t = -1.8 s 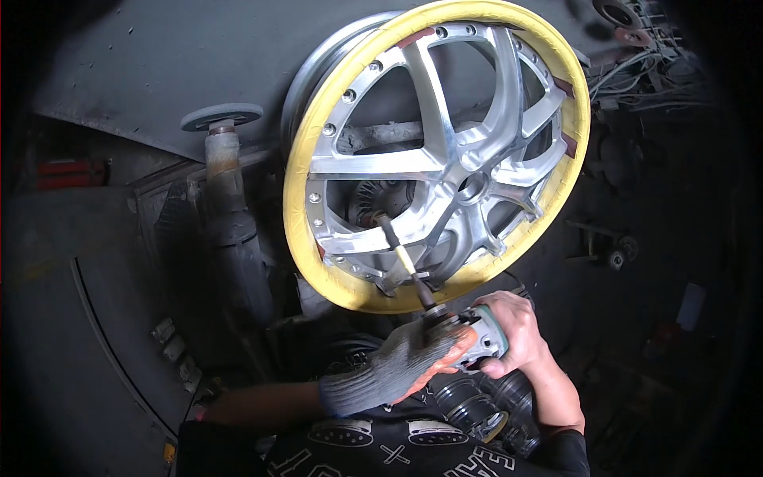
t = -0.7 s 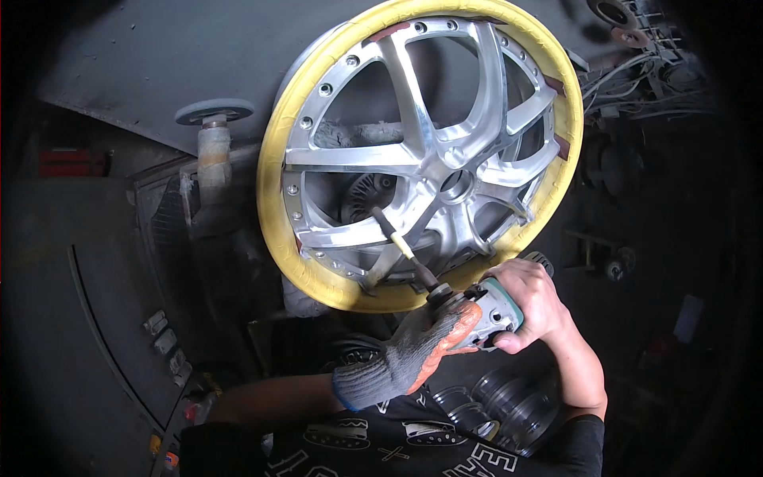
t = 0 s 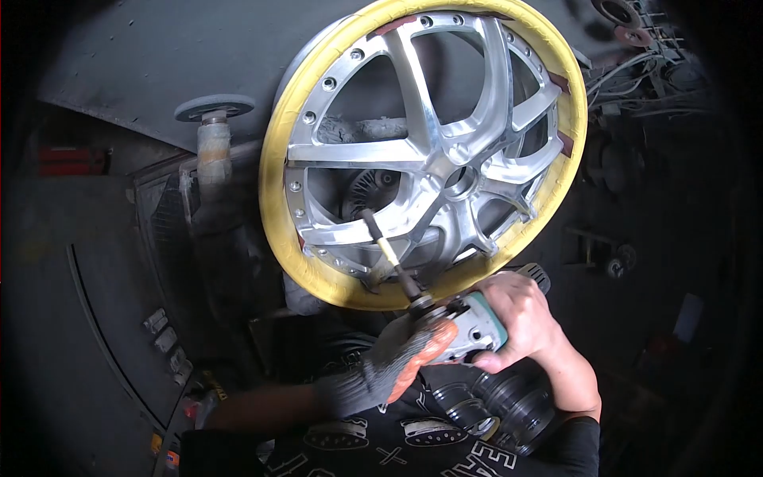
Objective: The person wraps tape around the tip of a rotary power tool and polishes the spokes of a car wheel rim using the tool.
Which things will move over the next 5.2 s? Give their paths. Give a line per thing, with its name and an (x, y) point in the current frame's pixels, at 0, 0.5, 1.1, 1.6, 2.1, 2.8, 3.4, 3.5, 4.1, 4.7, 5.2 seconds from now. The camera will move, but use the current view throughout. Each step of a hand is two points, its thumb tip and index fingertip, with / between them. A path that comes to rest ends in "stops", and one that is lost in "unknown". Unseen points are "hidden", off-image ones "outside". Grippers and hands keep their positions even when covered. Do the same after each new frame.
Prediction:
grey and teal angle grinder with long polishing tip: (473, 326) (499, 304) (458, 335) (383, 360) (480, 314) (446, 341) (429, 346) (459, 333) (449, 336) (414, 350) (492, 318)
left hand: (451, 328)/(455, 324) (476, 304)/(481, 299) (432, 331)/(436, 337) (356, 358)/(374, 347) (439, 315)/(462, 306) (414, 345)/(433, 326) (394, 347)/(418, 335) (417, 331)/(441, 322) (412, 332)/(439, 321) (377, 348)/(403, 339) (455, 321)/(476, 311)
right hand: (469, 364)/(477, 297) (500, 334)/(502, 275) (460, 363)/(469, 303) (376, 392)/(408, 331) (479, 344)/(491, 281) (442, 372)/(461, 309) (422, 380)/(449, 311) (452, 366)/(472, 300) (448, 365)/(465, 301) (405, 382)/(434, 315) (487, 348)/(497, 288)

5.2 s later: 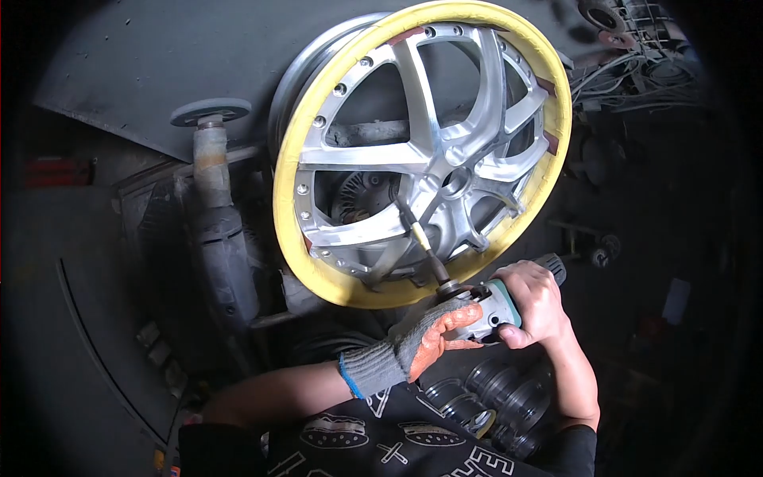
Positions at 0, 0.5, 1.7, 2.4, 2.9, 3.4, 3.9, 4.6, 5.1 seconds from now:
grey and teal angle grinder with long polishing tip: (494, 306) (459, 336) (476, 314) (404, 361) (465, 367) (518, 312) (524, 272) (510, 291) (519, 309)
left hand: (461, 311)/(477, 301) (443, 340)/(446, 318) (442, 308)/(461, 302) (375, 369)/(399, 347) (448, 419)/(463, 305) (542, 348)/(532, 286) (545, 288)/(521, 253) (537, 293)/(518, 272) (551, 304)/(522, 277)
right hand: (492, 333)/(497, 279) (458, 366)/(472, 307) (478, 336)/(487, 285) (403, 390)/(427, 331) (516, 380)/(455, 347) (500, 380)/(490, 304) (522, 334)/(507, 279) (504, 348)/(487, 291) (507, 355)/(504, 295)

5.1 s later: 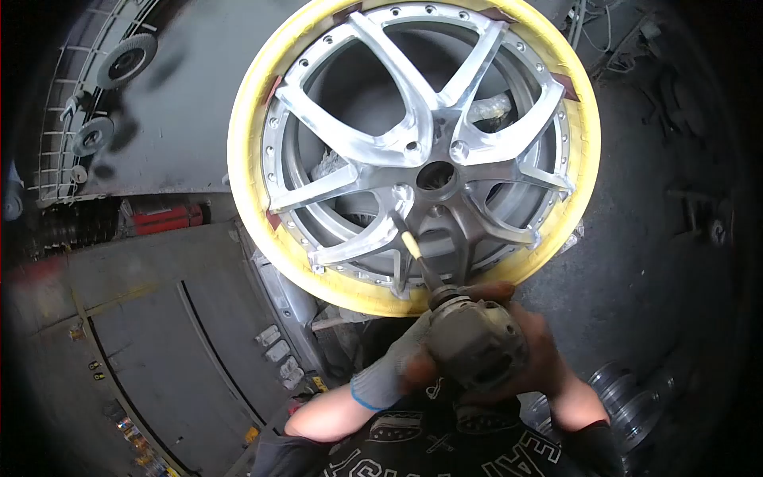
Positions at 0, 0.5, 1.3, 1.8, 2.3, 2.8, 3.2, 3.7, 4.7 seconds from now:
grey and teal angle grinder with long polishing tip: (475, 340) (491, 311) (512, 281) (513, 280) (511, 280) (503, 278) (506, 269) (507, 273) (476, 320)
left hand: (439, 350)/(507, 294) (495, 290)/(509, 265) (516, 311)/(512, 272) (531, 298)/(513, 266) (524, 298)/(509, 270) (522, 294)/(509, 272) (523, 287)/(508, 267) (521, 297)/(503, 276) (488, 354)/(479, 321)
right hand: (464, 394)/(481, 317) (487, 363)/(503, 295) (507, 358)/(496, 287) (508, 351)/(494, 289) (525, 298)/(488, 276) (505, 291)/(473, 288) (503, 312)/(473, 293) (503, 297)/(472, 283) (457, 353)/(441, 321)

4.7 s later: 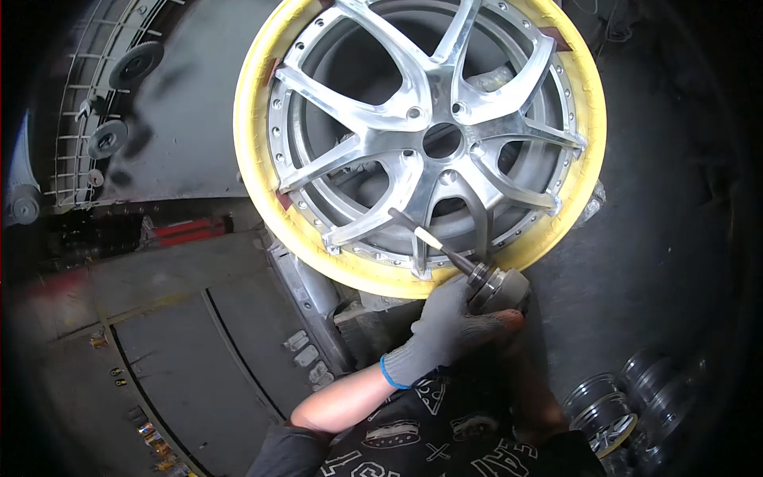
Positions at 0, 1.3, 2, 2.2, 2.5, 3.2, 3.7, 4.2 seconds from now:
grey and teal angle grinder with long polishing tip: (502, 292) (502, 301) (488, 324) (466, 335) (469, 332) (403, 349) (443, 350) (389, 356)
left hand: (517, 320)/(505, 288) (486, 313)/(490, 290) (469, 339)/(473, 308) (445, 350)/(450, 317) (446, 345)/(454, 315) (386, 353)/(391, 329) (417, 349)/(428, 337) (364, 352)/(375, 333)
right hand: (485, 332)/(466, 301) (524, 323)/(517, 263) (514, 343)/(499, 288) (493, 354)/(478, 302) (493, 353)/(481, 298) (430, 369)/(413, 322) (456, 370)/(453, 312) (409, 379)/(400, 328)

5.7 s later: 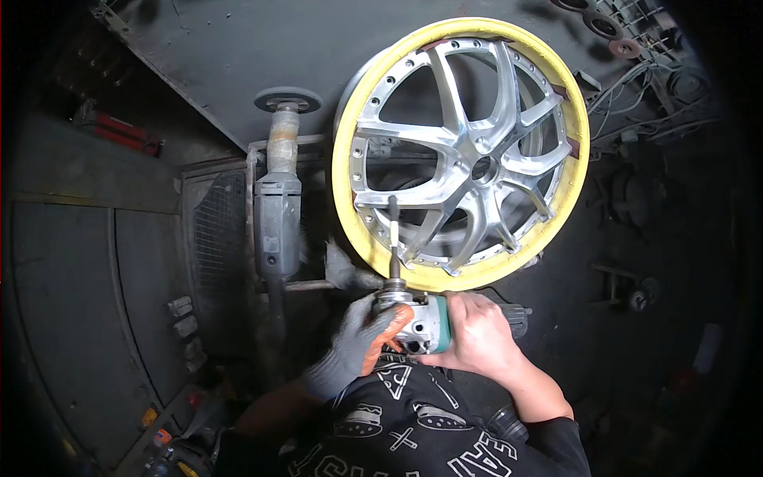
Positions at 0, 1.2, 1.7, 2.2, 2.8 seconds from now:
grey and teal angle grinder with long polishing tip: (426, 324) (418, 311) (467, 311) (426, 315) (539, 272)
left hand: (407, 307)/(405, 302) (391, 285)/(402, 291) (451, 284)/(446, 294) (398, 301)/(404, 290) (568, 292)/(545, 244)
right hand: (427, 354)/(448, 298) (418, 348)/(447, 289) (456, 347)/(489, 292) (421, 360)/(449, 290) (523, 318)/(527, 258)

